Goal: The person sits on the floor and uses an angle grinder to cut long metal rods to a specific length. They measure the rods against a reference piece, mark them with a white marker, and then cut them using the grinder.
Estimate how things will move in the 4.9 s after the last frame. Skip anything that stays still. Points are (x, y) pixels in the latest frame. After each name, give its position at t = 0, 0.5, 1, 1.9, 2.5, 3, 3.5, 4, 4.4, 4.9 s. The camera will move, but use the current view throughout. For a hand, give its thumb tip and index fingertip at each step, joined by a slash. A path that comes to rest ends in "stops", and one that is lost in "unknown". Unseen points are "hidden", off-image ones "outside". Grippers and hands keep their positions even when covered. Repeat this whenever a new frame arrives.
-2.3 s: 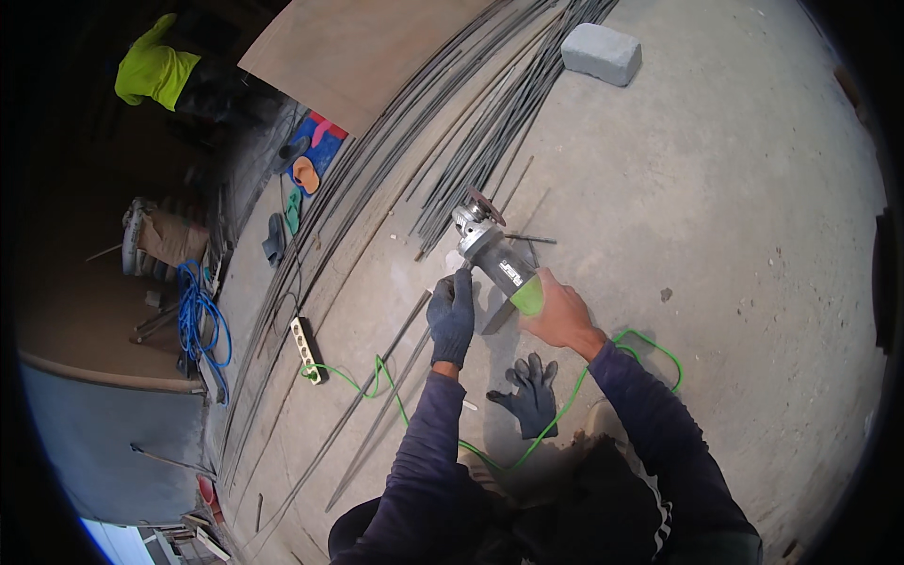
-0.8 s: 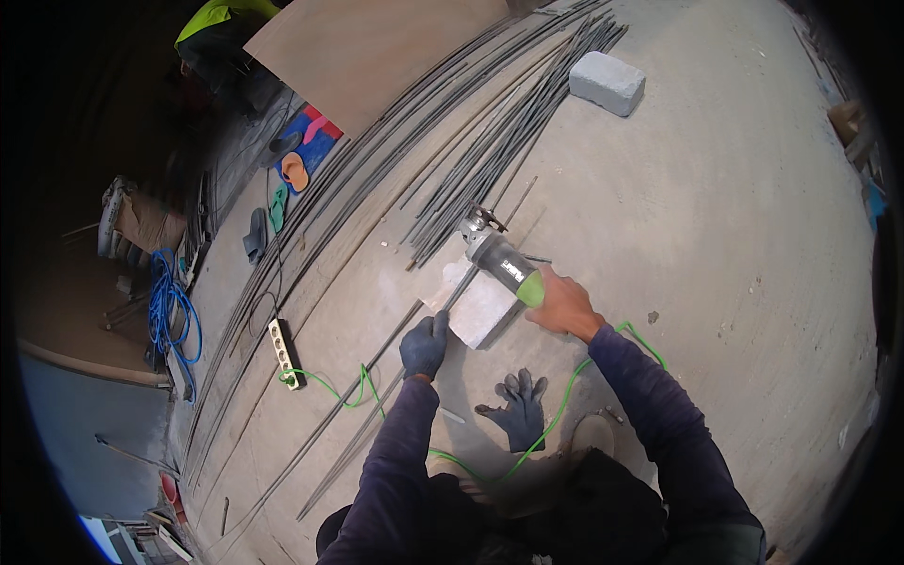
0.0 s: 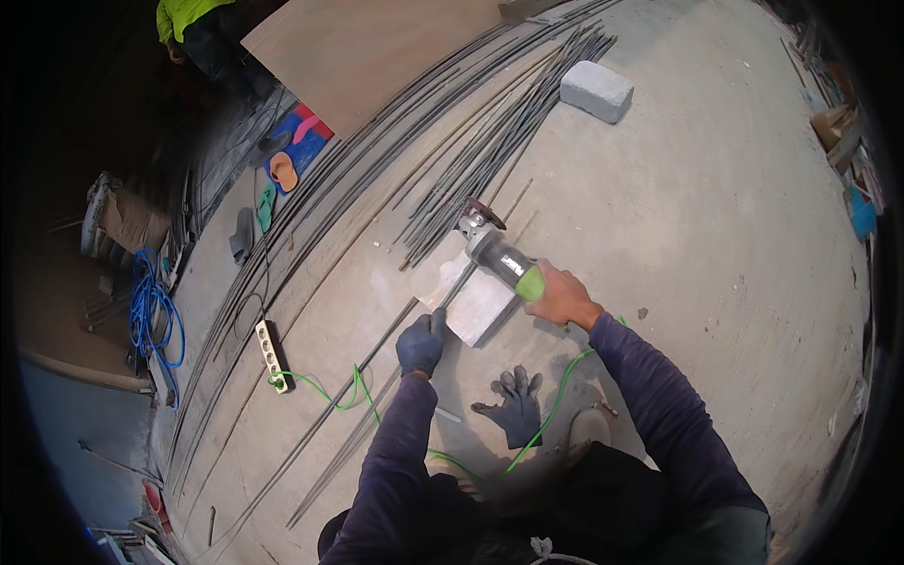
green angle grinder: (504, 258) (498, 258) (499, 257) (498, 256) (499, 256) (500, 256) (500, 254) (499, 254) (502, 255) (589, 255)
thin metal reference rod: (404, 362) (410, 355) (410, 355) (409, 356) (410, 355) (410, 357) (410, 357) (411, 356) (410, 357) (415, 342)
thin metal rod: (408, 359) (415, 351) (415, 352) (414, 352) (415, 351) (415, 353) (415, 353) (416, 352) (414, 353) (413, 340)
right hand: (530, 308)/(539, 268) (525, 311)/(536, 270) (526, 309)/(537, 270) (526, 309)/(536, 272) (525, 309)/(535, 271) (525, 310)/(536, 269) (526, 309)/(536, 268) (525, 309)/(537, 269) (524, 309)/(534, 274) (573, 281)/(573, 278)

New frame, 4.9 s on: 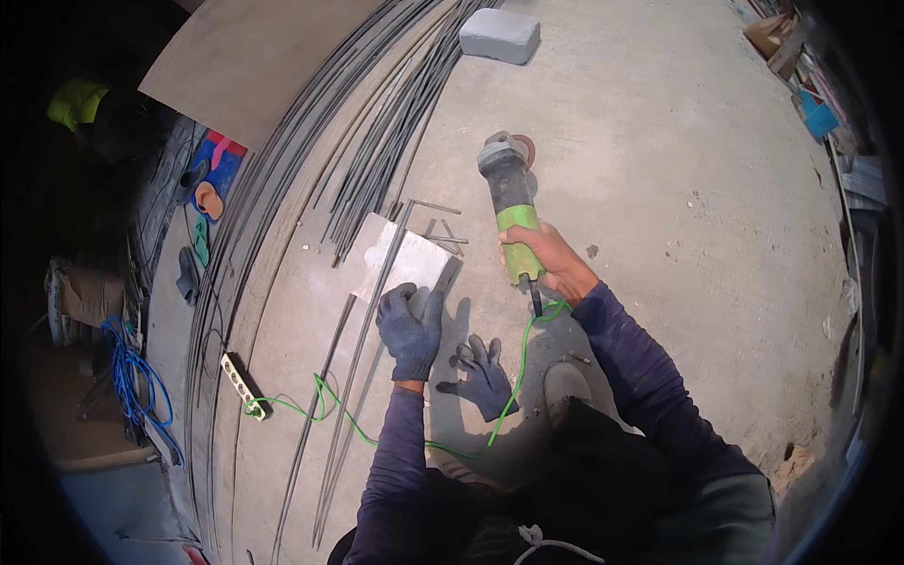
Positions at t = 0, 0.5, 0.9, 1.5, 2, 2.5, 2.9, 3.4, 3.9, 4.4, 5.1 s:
green angle grinder: (514, 205) (587, 208) (565, 206) (601, 259) (736, 357) (728, 382) (722, 377) hidden hidden hidden hidden
thin metal reference rod: (357, 353) (357, 353) (357, 353) (357, 353) (357, 353) (357, 353) (357, 353) (350, 394) (350, 417) (360, 391) (366, 374)
thin metal rod: (355, 352) (355, 352) (355, 352) (355, 352) (355, 352) (355, 352) (355, 352) (345, 393) (341, 420) (349, 393) (356, 374)
left hand: (443, 297)/(418, 290) (571, 286)/(554, 273) (551, 269)/(538, 264) (573, 275)/(572, 273) (395, 365)/(391, 346) (316, 387)/(314, 388) (336, 439)/(311, 429) (348, 450)/(339, 450) (350, 439)/(336, 441) (347, 442)/(344, 442) (340, 442)/(346, 447)
right hand: (502, 236)/(504, 232) (565, 230)/(563, 230) (559, 267)/(566, 250) (566, 321)/(562, 309) (704, 371)/(710, 380) (701, 385)/(709, 407) (707, 357)/(727, 367) (544, 318)/(547, 298) (449, 401)/(444, 387) (461, 407)/(454, 392) (460, 415)/(454, 397)

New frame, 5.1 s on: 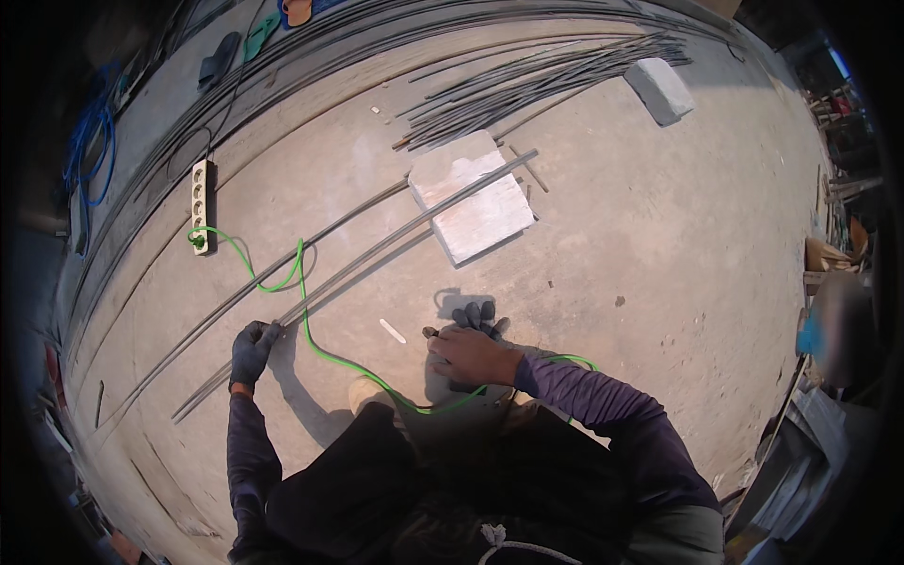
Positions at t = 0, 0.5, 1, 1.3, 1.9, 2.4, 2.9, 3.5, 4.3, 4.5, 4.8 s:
thin metal reference rod: (346, 271) (343, 273) (460, 267) (549, 284) (566, 257) (559, 247) stops
thin metal rod: (346, 267) (344, 272) (344, 272) (344, 272) (344, 272) (413, 238) (520, 229) (527, 83) hidden hidden hidden
pair of long metal rods: (254, 284) (254, 284) (254, 284) (254, 284) (254, 284) (254, 284) (254, 284) (254, 284) (227, 305) (236, 301) (259, 274)
left hand: (275, 327)/(276, 334) (270, 324)/(271, 332) (370, 355)/(368, 352) (425, 389)/(421, 363) (427, 322)/(412, 286) (276, 319)/(281, 338) (347, 375)/(343, 378) (473, 98)/(449, 113) (248, 306)/(239, 289) (249, 297)/(249, 289) (241, 287)/(238, 283)
right hand: (434, 371)/(435, 349) (432, 371)/(433, 350) (416, 345)/(408, 333) (540, 265)/(511, 288) (680, 213)/(676, 229) (449, 309)/(442, 304) (555, 187)/(496, 205) (573, 212)/(534, 226) (511, 257)/(496, 276) (492, 272)/(483, 289) (480, 291)/(473, 305)

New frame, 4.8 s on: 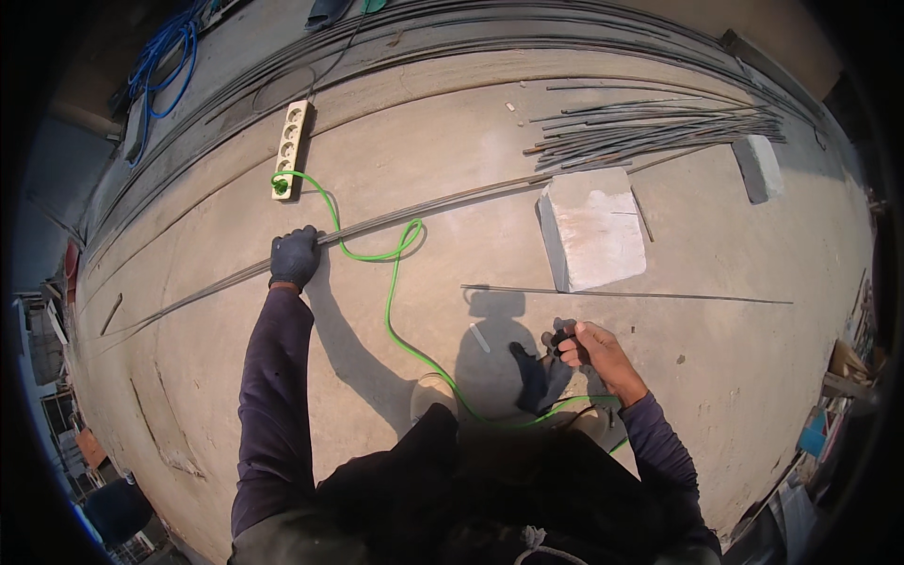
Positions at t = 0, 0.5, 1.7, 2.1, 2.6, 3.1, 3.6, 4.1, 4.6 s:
pair of long metal rods: (339, 236) (415, 231) (524, 212) (517, 201) (504, 209) (420, 238) (400, 276) (478, 274) (524, 240)
left hand: (316, 245)/(313, 239) (326, 255)/(310, 262) (467, 233)/(435, 248) (476, 225)/(443, 239) (482, 230)/(449, 243) (496, 234)/(468, 243) (402, 280)/(380, 293) (400, 301)/(383, 315) (389, 282)/(372, 294)
right hand: (579, 323)/(563, 332) (525, 302)/(505, 312) (665, 181)/(647, 192) (658, 223)/(637, 228) (678, 284)/(666, 298) (668, 190)/(654, 201) (655, 188)/(649, 199) (649, 195)/(639, 203) (654, 197)/(646, 209)

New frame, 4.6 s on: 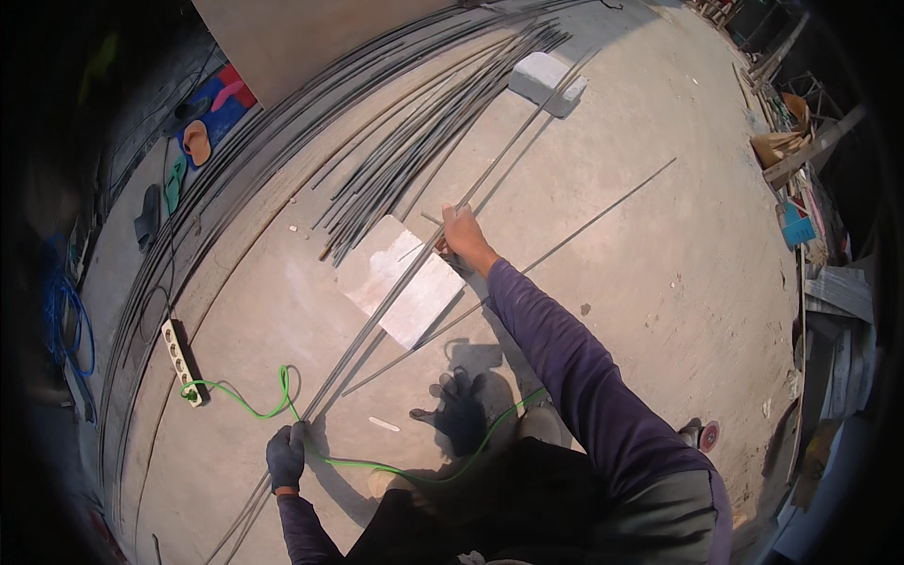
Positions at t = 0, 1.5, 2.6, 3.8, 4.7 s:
thin metal reference rod: (523, 273) (523, 273) (517, 275) (526, 281) (438, 224)
pair of long metal rods: (370, 325) (357, 312) (344, 303) (342, 319) (348, 300)
left hand: (298, 424)/(297, 438) (281, 410)/(278, 430) (267, 420)/(266, 436) (356, 423)/(331, 388) (332, 366)/(311, 341)
right hand: (446, 205)/(453, 217) (410, 239)/(447, 223) (551, 243)/(560, 260) (564, 240)/(563, 249) (442, 191)/(441, 201)

